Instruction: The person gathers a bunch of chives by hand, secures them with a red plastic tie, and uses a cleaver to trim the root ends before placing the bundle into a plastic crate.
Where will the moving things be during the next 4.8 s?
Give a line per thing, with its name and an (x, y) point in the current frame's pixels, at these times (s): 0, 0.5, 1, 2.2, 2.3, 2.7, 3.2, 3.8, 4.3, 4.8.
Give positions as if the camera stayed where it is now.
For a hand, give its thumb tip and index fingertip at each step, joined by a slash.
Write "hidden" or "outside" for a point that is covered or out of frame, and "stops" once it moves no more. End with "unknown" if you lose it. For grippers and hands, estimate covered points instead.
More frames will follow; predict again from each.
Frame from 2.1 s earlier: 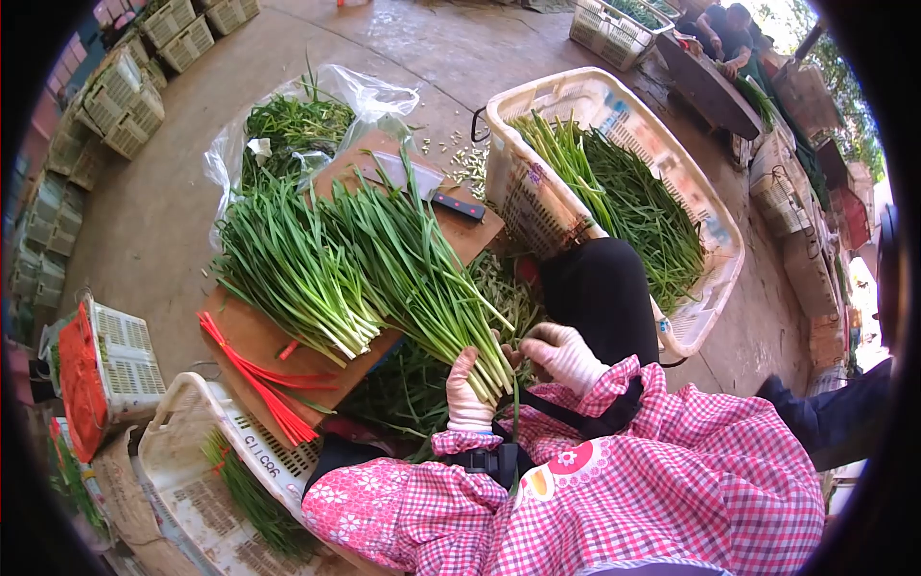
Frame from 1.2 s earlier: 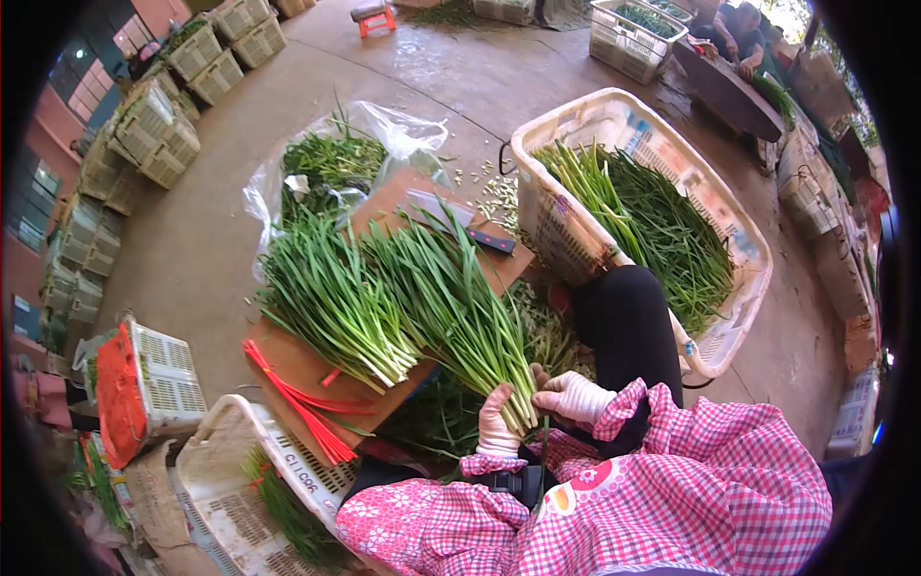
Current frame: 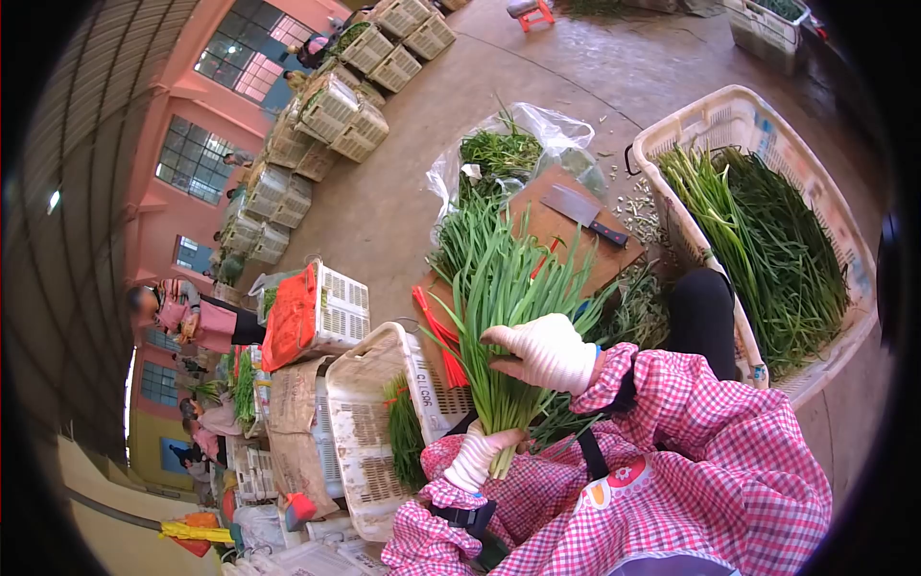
bunch of green chives: (504, 324) (485, 369) (469, 328) (408, 385) (408, 387) (420, 397) (424, 396) (428, 402) stops
left hand: (520, 432)/(521, 414) (491, 459)/(490, 445) (461, 441)/(450, 424) (414, 491)/(390, 464) (417, 493)/(395, 465) (421, 497)/(411, 478) (426, 487)/(417, 469) (430, 498)/(423, 482) stops
right hand: (500, 366)/(494, 343) (574, 280)/(571, 271) (478, 446)/(459, 436) (483, 324)/(470, 311) (475, 332)/(461, 316) (464, 344)/(456, 325) (465, 355)/(454, 345) (476, 338)/(465, 334) (457, 351)/(450, 336) (507, 320)/(480, 295)

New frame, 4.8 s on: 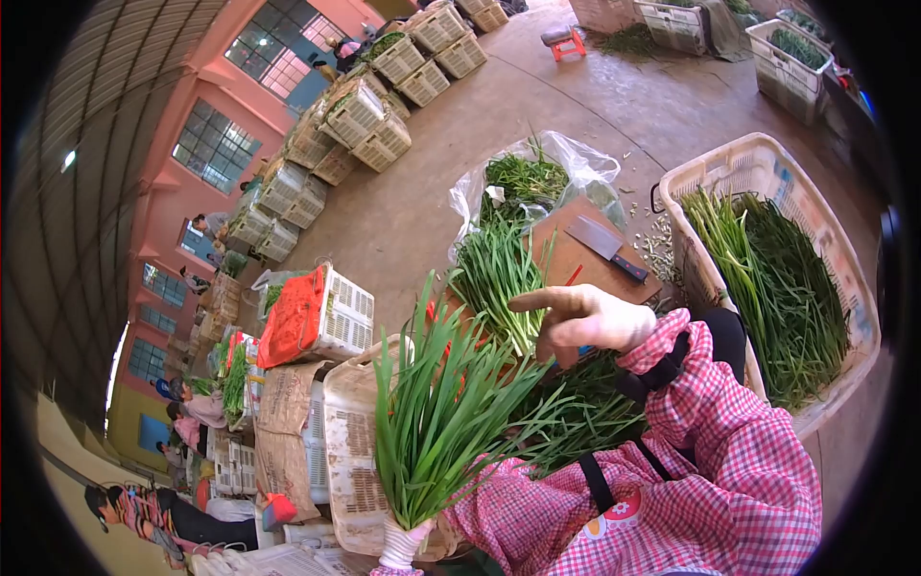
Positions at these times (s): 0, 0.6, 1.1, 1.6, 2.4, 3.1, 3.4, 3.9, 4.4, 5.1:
bunch of green chives: (439, 425) (451, 431) (419, 428) (422, 428) (455, 428) (493, 419) (485, 424) (435, 417) (473, 454) (496, 472)
left hand: (432, 519)/(423, 501) (440, 522)/(428, 504) (438, 523)/(440, 509) (440, 525)/(446, 514) (458, 532)/(454, 514) (477, 524)/(473, 503) (439, 515)/(417, 481) (380, 498)/(349, 473) (391, 500)/(371, 482) (390, 517)/(386, 502)
right hand: (551, 339)/(521, 314) (502, 323)/(505, 320) (615, 273)/(603, 270) (580, 317)/(567, 306) (567, 291)/(554, 279) (516, 319)/(512, 309) (563, 260)/(562, 266) (622, 332)/(608, 317) (633, 345)/(619, 335) (582, 357)/(563, 332)

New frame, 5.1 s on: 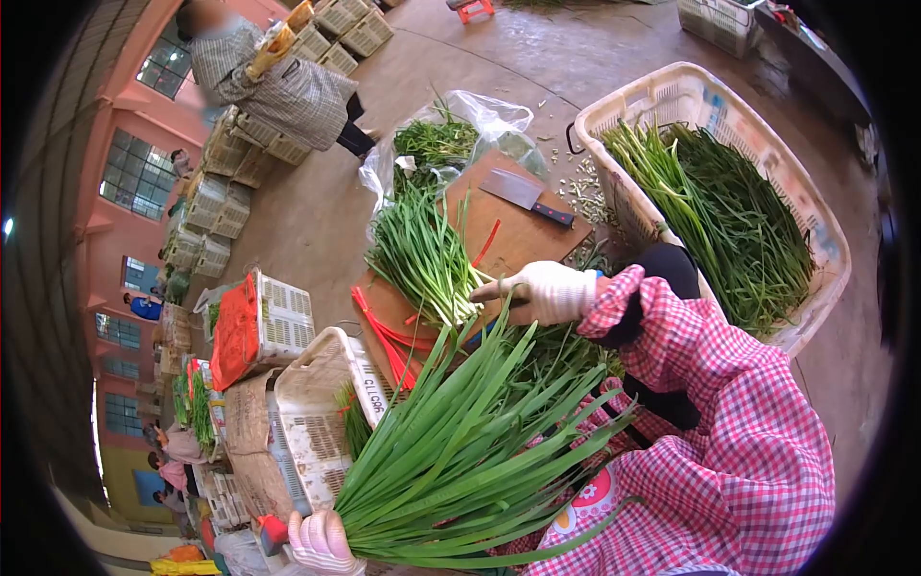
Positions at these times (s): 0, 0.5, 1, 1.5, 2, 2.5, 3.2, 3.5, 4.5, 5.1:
bunch of green chives: (439, 461) (409, 453) (394, 441) (256, 320) (536, 241) (425, 141) (428, 230) (424, 243) stops
left hand: (342, 527)/(332, 512) (355, 510)/(315, 500) (343, 501)/(303, 488) (275, 418)/(239, 398) (500, 333)/(471, 291) (448, 218)/(402, 198) (444, 282)/(436, 277) (424, 262)/(408, 242) (446, 252)/(444, 246) (447, 256)/(449, 252)
right hand: (504, 321)/(478, 296) (505, 268)/(498, 271) (517, 362)/(505, 337) (506, 381)/(490, 336) (550, 230)/(509, 232) (405, 138)/(405, 136) (411, 226)/(414, 210) (410, 241)/(417, 223) (480, 341)/(480, 341) (472, 335)/(476, 341)

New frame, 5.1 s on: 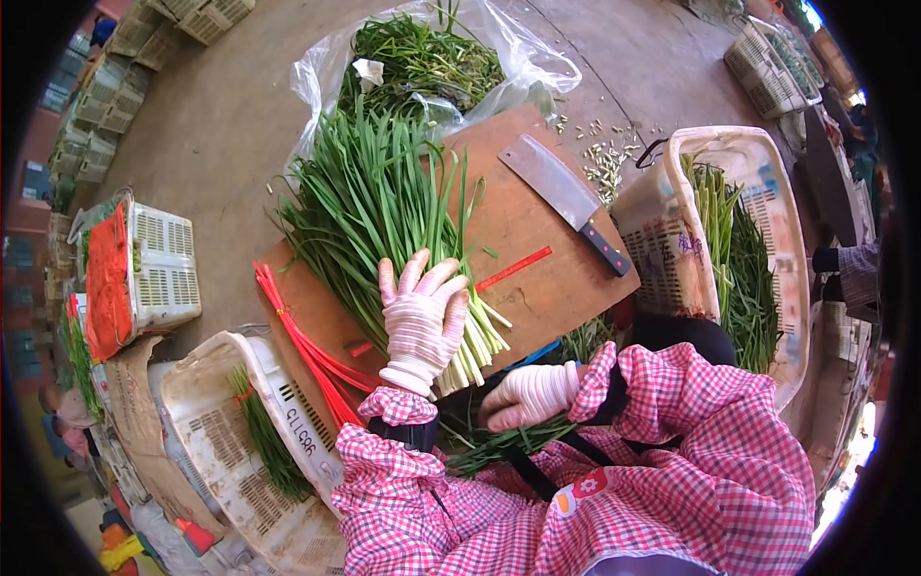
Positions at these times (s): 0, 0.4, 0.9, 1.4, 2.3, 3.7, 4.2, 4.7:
red plastic tie: (494, 278) (494, 278) (494, 278) (494, 278) (494, 278) (494, 278) (495, 279) (486, 296)
left hand: (463, 294)/(465, 283) (462, 305)/(466, 285) (465, 299)/(464, 285) (456, 290)/(450, 262) (456, 284)/(459, 251) (451, 289)/(458, 259) (438, 291)/(451, 258) (449, 296)/(458, 256)
right hand: (492, 428)/(485, 421) (490, 459)/(492, 452) (481, 413)/(464, 411) (486, 478)/(489, 472) (475, 385)/(456, 377) (523, 438)/(516, 426) (528, 286)/(518, 267) (509, 302)/(497, 292)

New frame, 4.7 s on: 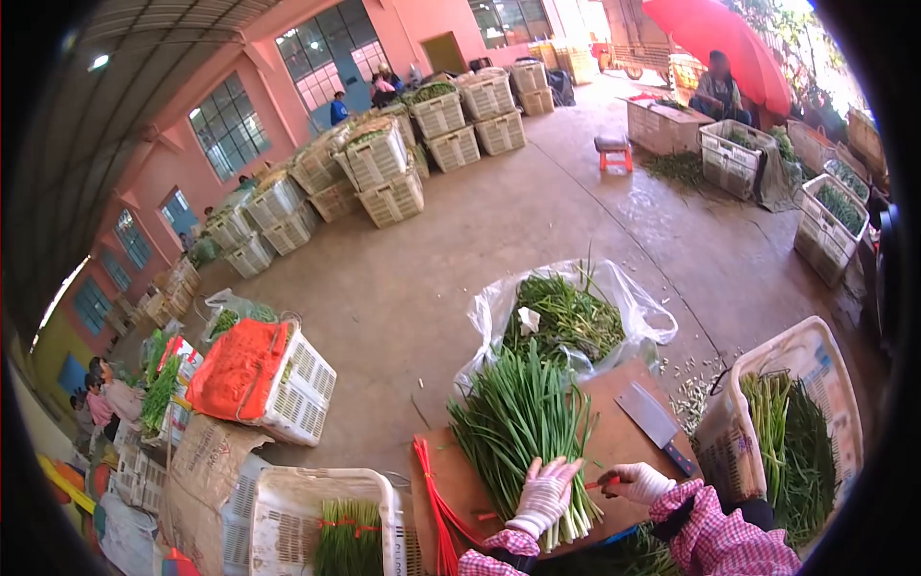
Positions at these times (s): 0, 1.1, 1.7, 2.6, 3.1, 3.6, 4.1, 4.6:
bunch of green chives with pale stems: (497, 444) (497, 444) (497, 444) (497, 444) (497, 444) (508, 451) (518, 448) (531, 453)
red plastic tie: (593, 484) (491, 513) (486, 511) (488, 515) (493, 523) (493, 520) (562, 496) (532, 532)
left hand: (567, 484)/(579, 459) (469, 506)/(462, 495) (494, 517)/(490, 511) (495, 509)/(497, 509) (501, 514)/(504, 514) (502, 513)/(505, 516) (515, 501)/(515, 501) (508, 512)/(509, 511)
right hand: (606, 489)/(599, 483) (577, 503)/(571, 499) (580, 504)/(574, 498) (580, 502)/(574, 497) (574, 497)/(570, 490) (573, 494)/(567, 486) (568, 502)/(564, 495) (546, 537)/(543, 527)

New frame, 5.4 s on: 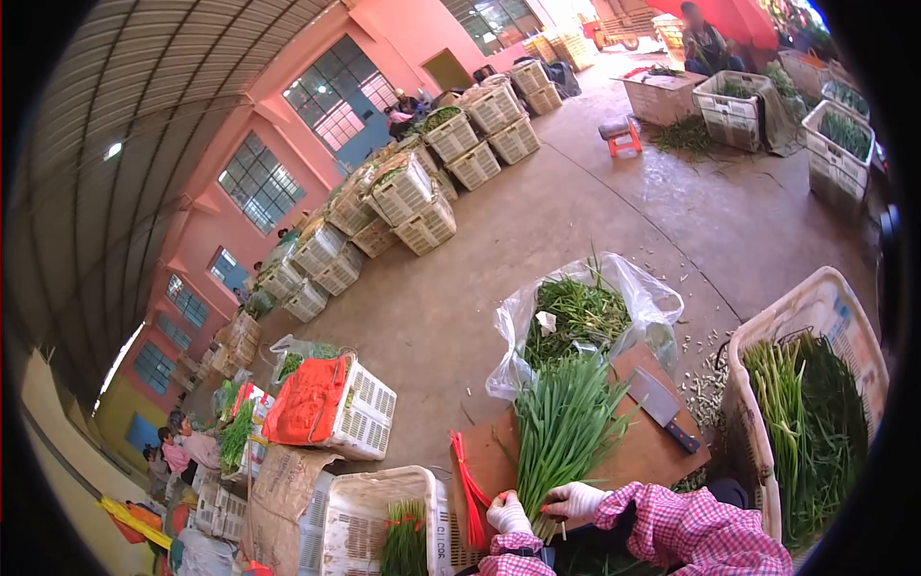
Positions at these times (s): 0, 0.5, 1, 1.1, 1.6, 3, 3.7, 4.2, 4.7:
bunch of green chives: (558, 432) (596, 432) (625, 440) (626, 440) (625, 440) (622, 412) (628, 473) (645, 472) (592, 425)
bunch of green chives with pale stems: (547, 429) (590, 428) (619, 436) (621, 436) (621, 437) (622, 408) (631, 471) (647, 471) (598, 423)
red plastic tie: (499, 501) (519, 492) (561, 495) (561, 495) (562, 491) (565, 500) hidden hidden hidden
left hand: (510, 492)/(512, 495) (524, 487)/(523, 484) (548, 476)/(550, 472) (548, 474)/(551, 471) (545, 479)/(543, 480) (554, 488)/(549, 488) (575, 494)/(577, 492) (618, 486)/(618, 479) (588, 481)/(585, 470)
right hand: (542, 514)/(541, 512) (537, 511)/(534, 502) (558, 488)/(559, 480) (558, 486)/(560, 478) (558, 477)/(562, 470) (550, 480)/(550, 479) (568, 472)/(572, 465) (558, 494)/(561, 496) (510, 509)/(512, 510)

